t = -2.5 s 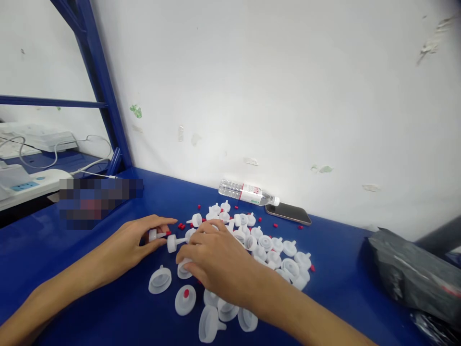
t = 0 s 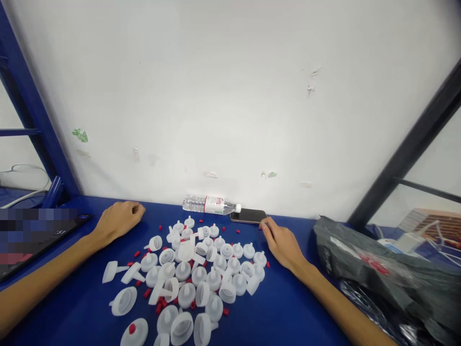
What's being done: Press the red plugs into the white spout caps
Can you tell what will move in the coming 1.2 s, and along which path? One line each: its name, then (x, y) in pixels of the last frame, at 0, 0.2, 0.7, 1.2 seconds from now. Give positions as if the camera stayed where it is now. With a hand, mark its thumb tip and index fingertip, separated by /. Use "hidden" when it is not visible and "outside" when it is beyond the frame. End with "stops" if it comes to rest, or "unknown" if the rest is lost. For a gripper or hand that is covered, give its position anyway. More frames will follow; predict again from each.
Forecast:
left hand: (148, 213)/(138, 217) (146, 223)/(136, 226) (145, 224)/(137, 226) (146, 219)/(137, 226)
right hand: (264, 225)/(261, 229) (260, 228)/(260, 242) (257, 233)/(259, 246) (256, 231)/(263, 248)

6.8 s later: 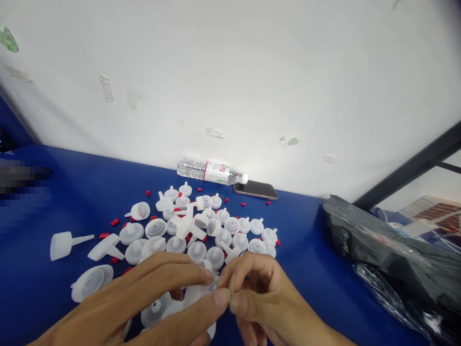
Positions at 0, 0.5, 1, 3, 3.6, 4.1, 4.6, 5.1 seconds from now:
white spout cap: hidden hidden (167, 219) (123, 169) (118, 166) (120, 167) (142, 200) (143, 209)
white spout cap: hidden hidden (106, 334) (106, 334) (133, 283) (100, 286) (115, 303) (115, 303)
small red plug: hidden hidden hidden hidden hidden hidden (171, 182) (165, 195)
right hand: (229, 302)/(224, 299) (221, 317)/(222, 293) (235, 281)/(234, 283) outside/(121, 341) (109, 278)/(92, 292) (107, 287)/(61, 306) (172, 188)/(176, 184) (169, 198)/(166, 201)

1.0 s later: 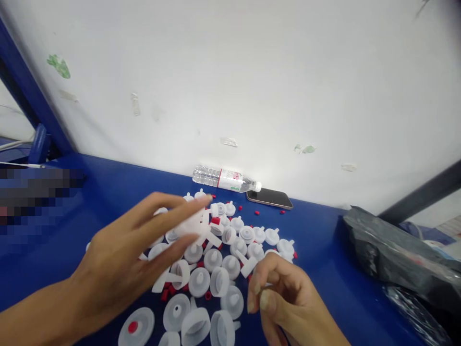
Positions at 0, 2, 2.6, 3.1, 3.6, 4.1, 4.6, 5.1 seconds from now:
white spout cap: (192, 226) (144, 176) (134, 172) (135, 173) (153, 206) (155, 215) (149, 225) (156, 229)
white spout cap: (136, 329) (136, 329) (159, 284) (133, 283) (146, 300) stops
small red plug: hidden hidden hidden hidden (174, 190) (170, 203) (159, 212) (146, 188)
left hand: (192, 235)/(205, 200) (149, 170)/(152, 165) (145, 163)/(149, 160) (149, 164)/(156, 161) (180, 217)/(186, 180) (184, 227)/(186, 195) (183, 239)/(185, 206) (182, 237)/(196, 213)
right hand: (257, 292)/(253, 294) outside/(152, 340) (141, 278)/(129, 290) (140, 287)/(105, 300) (197, 197)/(201, 193) (193, 206)/(192, 209) (185, 215)/(189, 207) (176, 223)/(191, 204)

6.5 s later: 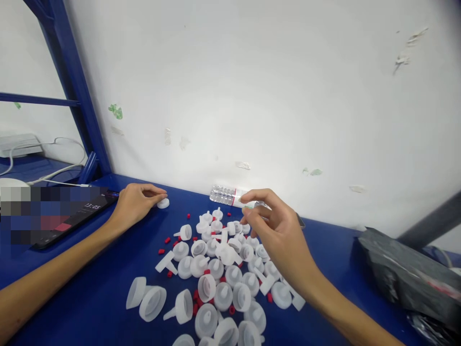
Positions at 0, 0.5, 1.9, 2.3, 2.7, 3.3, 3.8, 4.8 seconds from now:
white spout cap: hidden hidden (201, 209) (199, 211) (203, 217) (212, 235) (212, 242) (151, 197)
small red plug: hidden (271, 232) (271, 232) (259, 220) (244, 204) (220, 223) (185, 204) (151, 187)
left hand: (167, 194)/(163, 195) (170, 194)/(166, 194) (207, 219)/(206, 202) (204, 220)/(206, 201) (208, 225)/(210, 204) (221, 244)/(224, 224) (220, 248)/(232, 221) (161, 189)/(152, 187)
right hand: (246, 210)/(242, 204) (258, 212)/(254, 217) (272, 219)/(266, 218) (274, 231)/(272, 235) (248, 209)/(243, 209) (221, 228)/(221, 224) (217, 231)/(216, 226) (270, 188)/(270, 177)

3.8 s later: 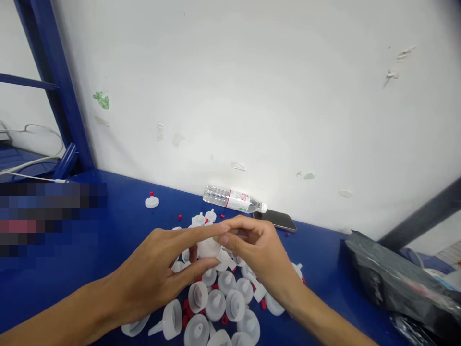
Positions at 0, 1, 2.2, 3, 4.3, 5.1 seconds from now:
white spout cap: (208, 249) (139, 197) (143, 201) stops
white spout cap: hidden hidden hidden (196, 230) (209, 255) (211, 257)
small red plug: (177, 206) (139, 186) (142, 192) stops
small red plug: hidden (253, 231) (253, 231) hidden (221, 235) (216, 234)
left hand: (215, 254)/(230, 225) (150, 188)/(140, 185) (151, 185)/(147, 181) (196, 221)/(194, 223) (222, 246)/(227, 237) (226, 248)/(228, 237)
right hand: (212, 236)/(211, 231) (269, 191)/(268, 180) (260, 212)/(256, 216) (251, 227)/(250, 230) (220, 238)/(218, 234) (214, 238)/(213, 237)

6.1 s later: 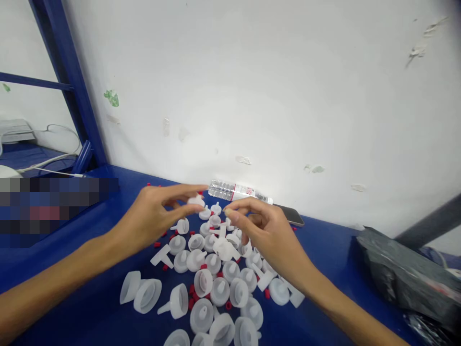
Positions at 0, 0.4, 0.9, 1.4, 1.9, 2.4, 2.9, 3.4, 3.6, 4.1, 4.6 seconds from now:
white spout cap: (196, 203) (176, 200) (176, 203) stops
white spout cap: (205, 213) (205, 213) (205, 213) (205, 213) (205, 213) (205, 213) (209, 202) (235, 213) (231, 219) (202, 182) hidden
small red plug: (200, 194) (179, 193) (176, 194) hidden hidden hidden hidden hidden hidden hidden (174, 195)
small red plug: hidden hidden hidden hidden hidden hidden (210, 191) (209, 193) (224, 214) (196, 173) hidden
left hand: (206, 207)/(206, 189) (187, 201)/(185, 191) (178, 194)/(180, 192) (189, 204)/(191, 204) (188, 209)/(188, 211) (215, 202)/(211, 206) (214, 192)/(210, 191) (214, 190)/(211, 187) (227, 211)/(225, 208) (198, 177)/(196, 172) unknown
right hand: (224, 214)/(223, 215) (237, 204)/(230, 214) (237, 209)/(232, 216) (237, 210)/(232, 218) (234, 213)/(231, 222) (242, 206)/(238, 215) (234, 208)/(229, 201) (228, 215)/(232, 197) (224, 224)/(230, 196) (226, 214)/(231, 187) (240, 206)/(235, 193)

